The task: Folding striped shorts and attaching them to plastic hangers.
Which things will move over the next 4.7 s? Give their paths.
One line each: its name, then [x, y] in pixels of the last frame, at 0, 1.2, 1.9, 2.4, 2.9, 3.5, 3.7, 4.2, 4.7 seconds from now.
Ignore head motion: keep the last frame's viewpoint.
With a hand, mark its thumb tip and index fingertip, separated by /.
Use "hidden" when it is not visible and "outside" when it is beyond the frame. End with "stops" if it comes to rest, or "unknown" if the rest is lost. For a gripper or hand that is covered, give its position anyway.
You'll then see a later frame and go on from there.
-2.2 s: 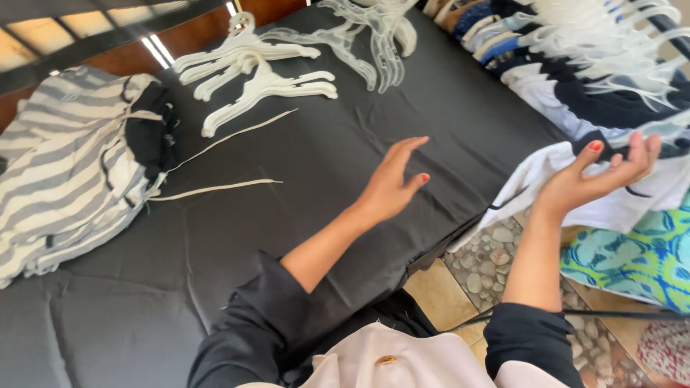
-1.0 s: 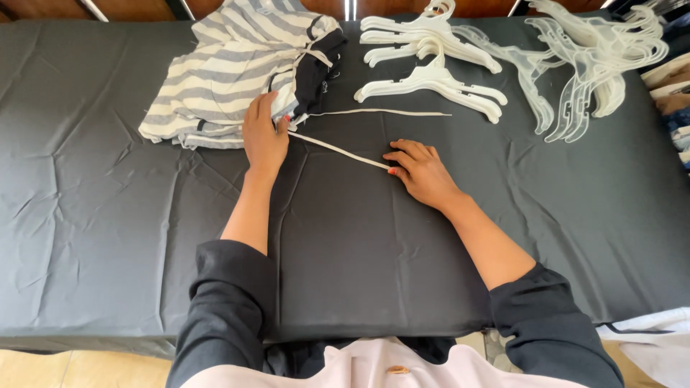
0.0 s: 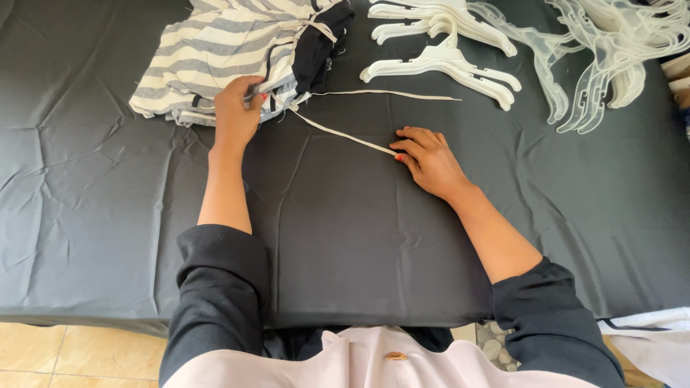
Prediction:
gray and white striped shorts: [237, 56] [320, 193] [401, 186] [484, 217] [429, 214] [433, 203] stops
left hand: [262, 98]/[266, 81] [337, 125]/[349, 102] [328, 135]/[324, 113] [333, 164]/[310, 162] [401, 226]/[403, 171] [352, 212]/[362, 177] [347, 206]/[359, 173] [387, 279]/[408, 242] [351, 261]/[372, 222]
right hand: [395, 156]/[395, 150] [421, 132]/[420, 129] [475, 180]/[488, 157] [585, 118]/[648, 75] [415, 200]/[433, 157] [472, 198]/[473, 169] [484, 194]/[487, 165] [423, 263]/[418, 220] [513, 228]/[516, 195]

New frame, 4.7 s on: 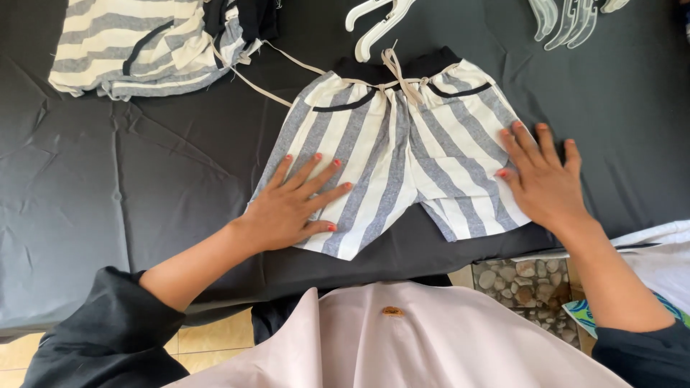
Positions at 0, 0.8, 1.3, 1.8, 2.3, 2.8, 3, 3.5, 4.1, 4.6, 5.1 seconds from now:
gray and white striped shorts: [401, 149] [401, 149] [399, 146] [425, 141] [387, 164] [362, 160] [361, 156] [369, 156] stops
left hand: [334, 229]/[350, 186] [359, 204]/[375, 164] [369, 201]/[366, 181] [441, 234]/[451, 184] [332, 131]/[366, 135] [332, 184]/[319, 137] [315, 197]/[308, 137] [294, 214]/[318, 205] [370, 165]/[363, 113] [354, 148]/[357, 115] [360, 154]/[358, 115]
right hand: [503, 169]/[504, 132] [448, 165]/[444, 127] [510, 157]/[533, 151] [583, 118]/[582, 88] [403, 188]/[388, 153] [378, 232]/[363, 181] [385, 226]/[374, 179] [399, 227]/[381, 183] [368, 144]/[363, 103] [348, 217]/[340, 164] [376, 223]/[361, 217]

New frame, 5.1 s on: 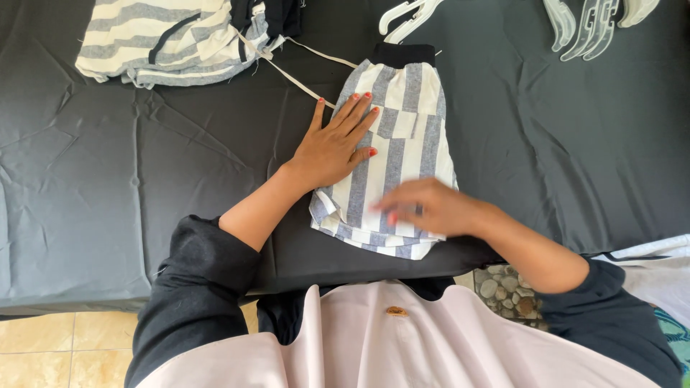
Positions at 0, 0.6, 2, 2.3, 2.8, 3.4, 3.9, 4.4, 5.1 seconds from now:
left hand: [376, 150]/[377, 110] [379, 155]/[372, 107] [349, 128]/[374, 106] [338, 98]/[301, 50] [385, 177]/[378, 117] [352, 257]/[370, 251] [394, 126]/[397, 87] [384, 244]/[399, 201] [399, 165]/[387, 118]
right hand: [389, 220]/[375, 213] [415, 127]/[417, 113] [463, 194]/[427, 158] [453, 116]/[465, 106] [381, 152]/[381, 108] [391, 139]/[391, 102] [393, 139]/[399, 102] [401, 130]/[403, 98] [431, 103]/[435, 104]

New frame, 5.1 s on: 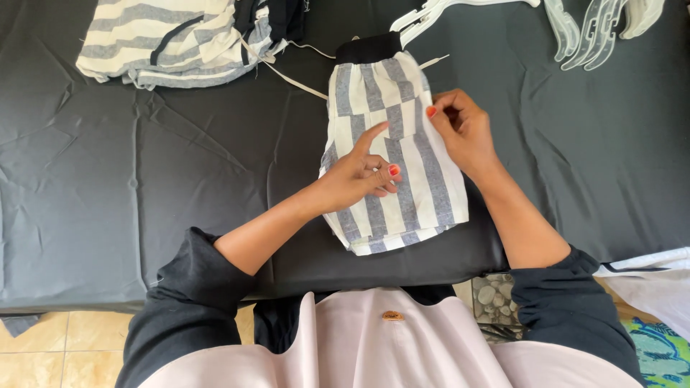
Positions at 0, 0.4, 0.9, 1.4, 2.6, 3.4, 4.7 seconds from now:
gray and white striped shorts: [390, 145] [379, 149] [369, 164] [390, 170] [390, 170] [390, 170] [382, 183]
bunch of white plastic hangers: [429, 10] [429, 10] [429, 10] [429, 10] [429, 10] [429, 10] outside
left hand: [398, 171]/[387, 124] [358, 129]/[355, 111] [313, 127]/[308, 88] [358, 161]/[345, 101] [369, 248]/[381, 207] [345, 99]/[344, 65] [344, 128]/[343, 114]
right hand: [430, 110]/[434, 111] [405, 124]/[399, 109] [419, 175]/[414, 134] [417, 176]/[420, 129] [422, 203]/[418, 161] [405, 146]/[406, 101] [399, 37]/[395, 17]

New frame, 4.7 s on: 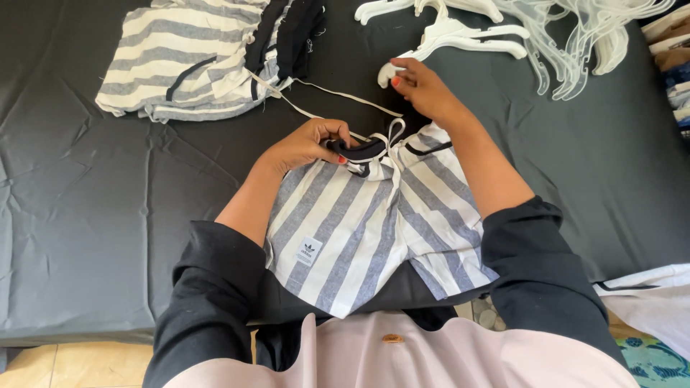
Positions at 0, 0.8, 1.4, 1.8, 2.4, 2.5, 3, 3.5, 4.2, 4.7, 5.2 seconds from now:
gray and white striped shorts: [383, 216] [382, 194] stops
clear plastic hanger: hidden hidden hidden hidden hidden [593, 23] [602, 19] [614, 17] [476, 60] [441, 91] [519, 28]
left hand: [345, 162]/[345, 151] [332, 126]/[338, 100] [327, 130]/[332, 123] [324, 127]/[330, 117] [325, 126]/[329, 118] [326, 127]/[328, 118] [326, 129]/[328, 118] [333, 126]/[325, 123] [323, 126]/[331, 123] [329, 127]/[329, 121] [356, 146]/[375, 167]
right hand: [395, 80]/[390, 63] [425, 130]/[434, 110] [514, 79]/[516, 72] [580, 54]/[587, 44] [558, 37]/[563, 42] [567, 33]/[571, 42] [600, 50]/[595, 40] [597, 53]/[628, 19] [512, 13]/[518, 23] [463, 87]/[453, 81] outside

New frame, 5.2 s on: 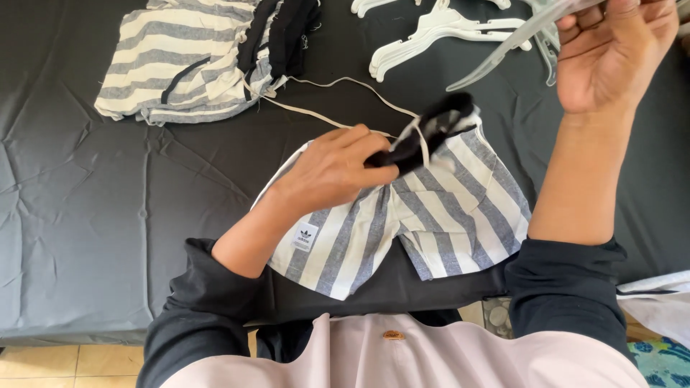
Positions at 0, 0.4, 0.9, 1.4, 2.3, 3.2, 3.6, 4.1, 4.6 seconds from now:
gray and white striped shorts: [394, 199] [396, 201] [394, 200] [401, 198] [395, 190] [394, 188] [392, 181] [390, 173] [392, 170]
clear plastic hanger: [534, 27] [521, 57] [432, 80] [448, 76] [445, 92] [420, 95] [412, 83] [391, 59] [396, 55]
left hand: [365, 149]/[385, 170] [345, 146]/[373, 164] [353, 139]/[379, 139] [344, 121]/[363, 125] [327, 122]/[321, 124] [355, 138]/[357, 111] [331, 123]/[330, 110] [314, 103]/[316, 85] [314, 100]/[320, 86]
right hand: outside [583, 8]/[580, 17] [460, 73]/[460, 63] [469, 70]/[473, 62] [470, 88]/[470, 80] [428, 84]/[437, 78] [472, 64]/[470, 26] [469, 88]/[473, 77] [494, 81]/[499, 79]

